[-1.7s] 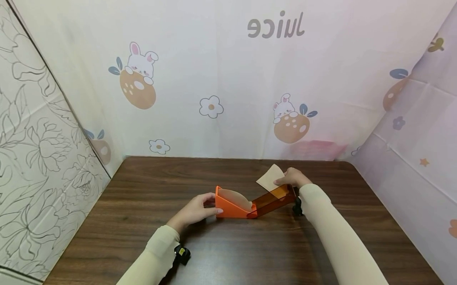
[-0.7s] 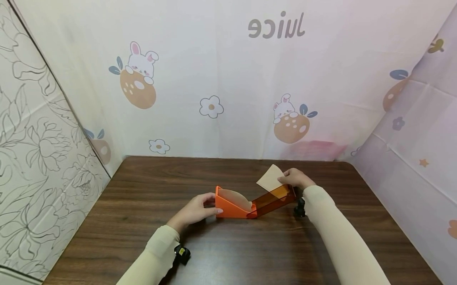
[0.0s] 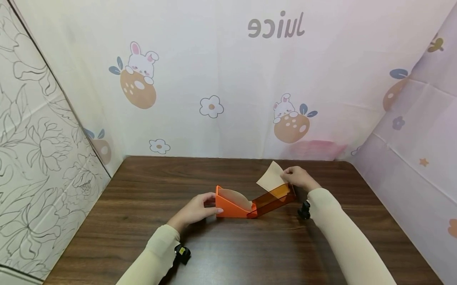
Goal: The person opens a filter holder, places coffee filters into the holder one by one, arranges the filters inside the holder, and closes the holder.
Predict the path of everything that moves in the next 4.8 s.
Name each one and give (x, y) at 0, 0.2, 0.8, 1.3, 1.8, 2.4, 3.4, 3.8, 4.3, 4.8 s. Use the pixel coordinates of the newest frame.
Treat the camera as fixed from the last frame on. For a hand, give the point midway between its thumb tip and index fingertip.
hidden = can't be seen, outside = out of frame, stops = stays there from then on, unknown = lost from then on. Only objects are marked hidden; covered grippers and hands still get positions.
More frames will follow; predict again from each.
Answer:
brown paper coffee filter: (273, 179) (273, 178) (272, 176) (270, 176) (265, 175) (262, 173) (246, 179) (240, 185) (238, 191) (237, 195)
right hand: (290, 177) (289, 176) (289, 172) (286, 171) (282, 169) (278, 167) (262, 174) (254, 179) (250, 186) (247, 192)

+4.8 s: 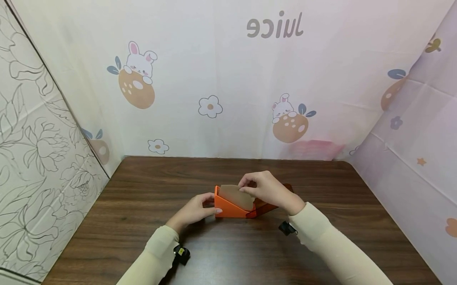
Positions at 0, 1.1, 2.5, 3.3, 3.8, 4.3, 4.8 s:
right hand: (247, 192) (244, 199) (249, 193) (275, 181) (288, 183) (294, 191) (295, 195)

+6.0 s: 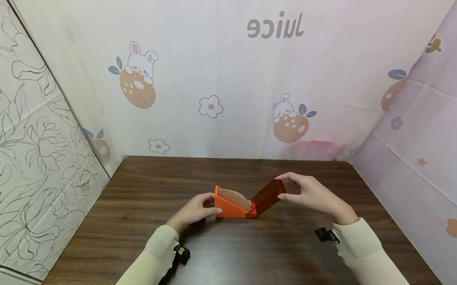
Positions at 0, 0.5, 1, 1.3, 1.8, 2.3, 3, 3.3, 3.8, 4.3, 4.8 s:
right hand: (285, 190) (277, 189) (264, 187) (259, 187) (247, 188) (234, 192) (228, 193) (226, 194) (226, 194) (230, 196) (240, 199)

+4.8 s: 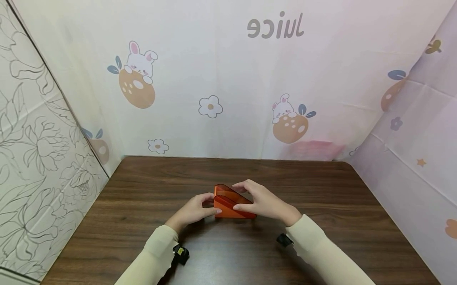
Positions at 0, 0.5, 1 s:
right hand: (240, 199) (247, 201) (253, 202)

